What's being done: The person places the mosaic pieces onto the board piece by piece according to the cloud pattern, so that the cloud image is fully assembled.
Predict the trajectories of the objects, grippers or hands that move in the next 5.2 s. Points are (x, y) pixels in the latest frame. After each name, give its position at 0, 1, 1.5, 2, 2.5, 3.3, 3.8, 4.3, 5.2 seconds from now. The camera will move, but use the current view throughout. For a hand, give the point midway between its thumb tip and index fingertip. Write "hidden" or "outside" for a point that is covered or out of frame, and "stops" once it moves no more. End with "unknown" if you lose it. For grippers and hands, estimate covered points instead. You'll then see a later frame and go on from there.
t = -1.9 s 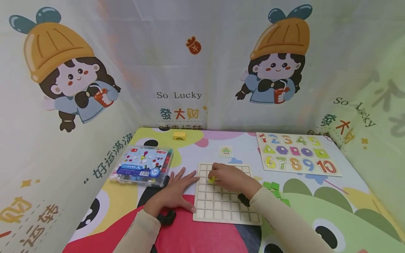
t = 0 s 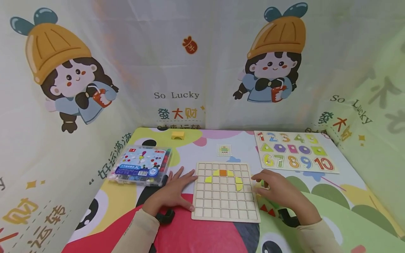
yellow quarter-circle mosaic piece: hidden (258, 191) (259, 190) (247, 188) (216, 185) (208, 185) stops
right hand: (253, 187) (257, 196) (258, 194) (246, 191) (215, 189) (205, 190) (206, 190) (216, 189) (269, 184)

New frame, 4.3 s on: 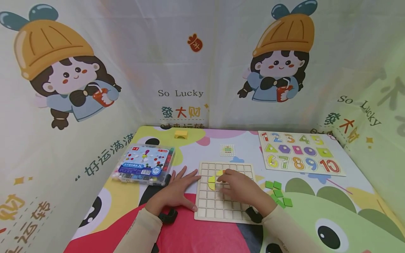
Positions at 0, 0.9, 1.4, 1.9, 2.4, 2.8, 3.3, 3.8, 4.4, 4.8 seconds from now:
green square mosaic tile: (277, 185) (279, 184) (280, 184) (277, 185) (277, 185) (266, 182) (234, 177) (220, 181) stops
right hand: (219, 190) (273, 185) (283, 187) (283, 190) (278, 189) (266, 184) (233, 180) (219, 183) stops

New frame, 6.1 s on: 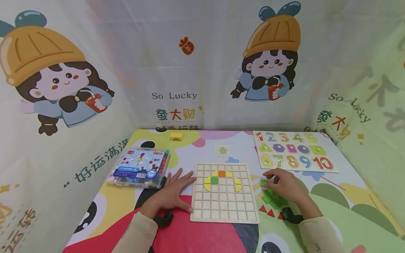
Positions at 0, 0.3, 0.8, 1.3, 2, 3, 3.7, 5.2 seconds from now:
green square mosaic tile: (264, 183) (264, 183) (264, 183) (263, 183) (236, 176) (221, 181) stops
right hand: (264, 183) (263, 186) (263, 187) (263, 186) (235, 179) (220, 183) (221, 183) (272, 195)

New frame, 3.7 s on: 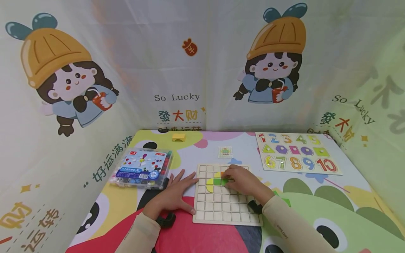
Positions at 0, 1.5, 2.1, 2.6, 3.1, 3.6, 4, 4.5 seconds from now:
green square mosaic tile: hidden (275, 194) (274, 194) (274, 192) (262, 183) (242, 182) (233, 182) (233, 182)
right hand: (224, 184) (275, 197) (273, 198) (271, 195) (260, 186) (242, 184) (232, 185) (232, 185)

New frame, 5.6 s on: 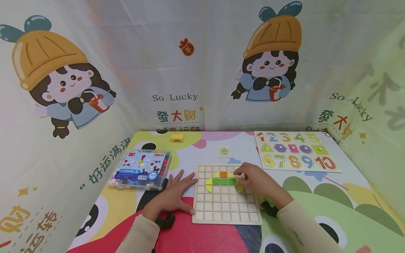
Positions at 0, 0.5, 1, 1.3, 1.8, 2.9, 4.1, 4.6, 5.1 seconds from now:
green square mosaic tile: (269, 200) (269, 200) (269, 198) (267, 196) (268, 195) (233, 185) (216, 188) stops
right hand: (237, 181) (270, 189) (269, 201) (266, 200) (267, 200) (233, 189) (215, 193) (214, 194) (224, 191)

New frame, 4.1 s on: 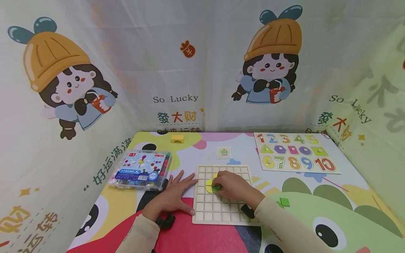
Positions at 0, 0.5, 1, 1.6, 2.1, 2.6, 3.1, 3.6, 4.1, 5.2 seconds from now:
green square mosaic tile: (278, 205) (278, 205) (278, 205) (278, 205) (278, 205) (275, 202) (274, 201) (274, 200) (260, 188) (225, 189)
right hand: (215, 194) (214, 194) (224, 191) (268, 202) (279, 207) (274, 206) (272, 206) (272, 204) (259, 191) (224, 194)

